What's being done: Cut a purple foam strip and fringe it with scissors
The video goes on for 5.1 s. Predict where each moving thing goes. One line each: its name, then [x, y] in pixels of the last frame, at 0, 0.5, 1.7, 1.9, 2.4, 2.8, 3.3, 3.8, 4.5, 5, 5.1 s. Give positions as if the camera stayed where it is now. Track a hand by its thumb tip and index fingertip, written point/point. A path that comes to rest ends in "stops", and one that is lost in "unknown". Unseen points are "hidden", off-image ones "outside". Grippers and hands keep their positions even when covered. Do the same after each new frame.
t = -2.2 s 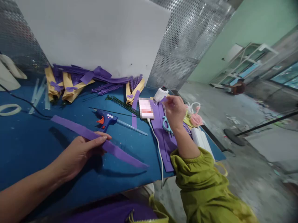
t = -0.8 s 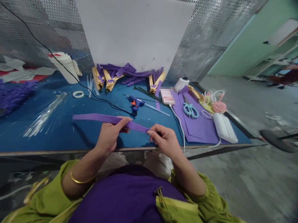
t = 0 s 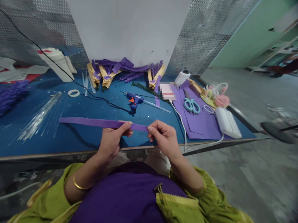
long purple foam strip: [106, 124] [116, 120] [144, 116] [145, 116] [138, 115] [130, 110] [121, 116] [120, 122] stops
blue hot glue gun: [135, 101] [135, 101] [135, 101] [135, 101] [135, 101] [135, 101] [135, 101] [135, 101] [133, 100] [129, 88] [128, 87]
left hand: [133, 122]/[130, 125] [133, 118]/[131, 120] [108, 112]/[110, 116] [106, 112]/[107, 118] [100, 106]/[101, 108] [91, 102]/[89, 102] [86, 107]/[79, 110] [92, 106]/[90, 106] [137, 107]/[133, 110] [127, 104]/[125, 103] [125, 104]/[124, 103]
right hand: [148, 126]/[150, 134] [145, 126]/[147, 132] [179, 119]/[181, 125] [180, 120]/[179, 123] [174, 121]/[177, 127] [170, 117]/[171, 121] [163, 121]/[164, 126] [155, 119]/[154, 122] [137, 101]/[138, 104] [124, 98]/[128, 99] [121, 98]/[126, 99]

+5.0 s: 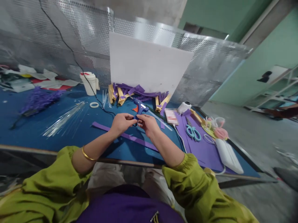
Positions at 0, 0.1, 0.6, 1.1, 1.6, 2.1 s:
blue hot glue gun: [141, 108] [140, 107] [134, 104] [134, 104] [124, 102] [125, 104]
left hand: [138, 121]/[136, 120] [137, 120]/[135, 120] [133, 120]/[131, 119] [134, 120]/[129, 118] [127, 118]/[127, 115] [130, 122]/[129, 117]
right hand: [137, 115]/[139, 117] [135, 115]/[138, 117] [130, 114]/[135, 116] [132, 111]/[135, 115] [124, 114]/[125, 109] [140, 106]/[142, 106]

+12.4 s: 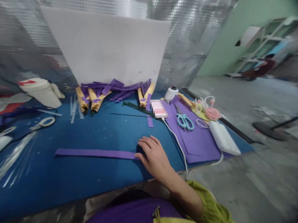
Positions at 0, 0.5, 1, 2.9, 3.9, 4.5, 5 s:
long purple foam strip: [100, 154] [100, 154] [100, 154] [104, 120] [83, 137] stops
light blue scissors: [183, 119] [181, 118] [191, 120] [139, 116] [131, 122] [128, 122] [127, 123]
right hand: [135, 156]/[136, 146] [185, 121]/[189, 120] [190, 121]/[193, 120] [129, 120]/[137, 117] [119, 129]/[127, 122] [118, 132]/[125, 123] [119, 130]/[125, 123]

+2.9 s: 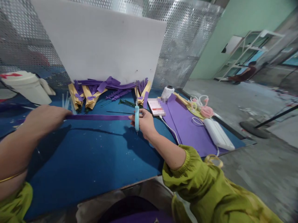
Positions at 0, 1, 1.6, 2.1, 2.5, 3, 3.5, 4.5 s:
long purple foam strip: [100, 117] [77, 133] [81, 134] [80, 133] [66, 129] [65, 128] stops
light blue scissors: [137, 113] [129, 118] [126, 118] [125, 119] [126, 122] [121, 127] stops
left hand: [68, 116]/[71, 119] [117, 127]/[116, 133] [117, 129]/[116, 134] [118, 128]/[116, 133] [104, 113]/[105, 116] [101, 112]/[102, 116] [102, 114]/[101, 119] [102, 113]/[100, 119]
right hand: [127, 117]/[134, 113] [117, 124]/[125, 118] [115, 128]/[123, 119] [117, 127]/[123, 120] [118, 131]/[122, 122] [117, 139]/[120, 127] [116, 139]/[120, 131] [116, 139]/[118, 133]

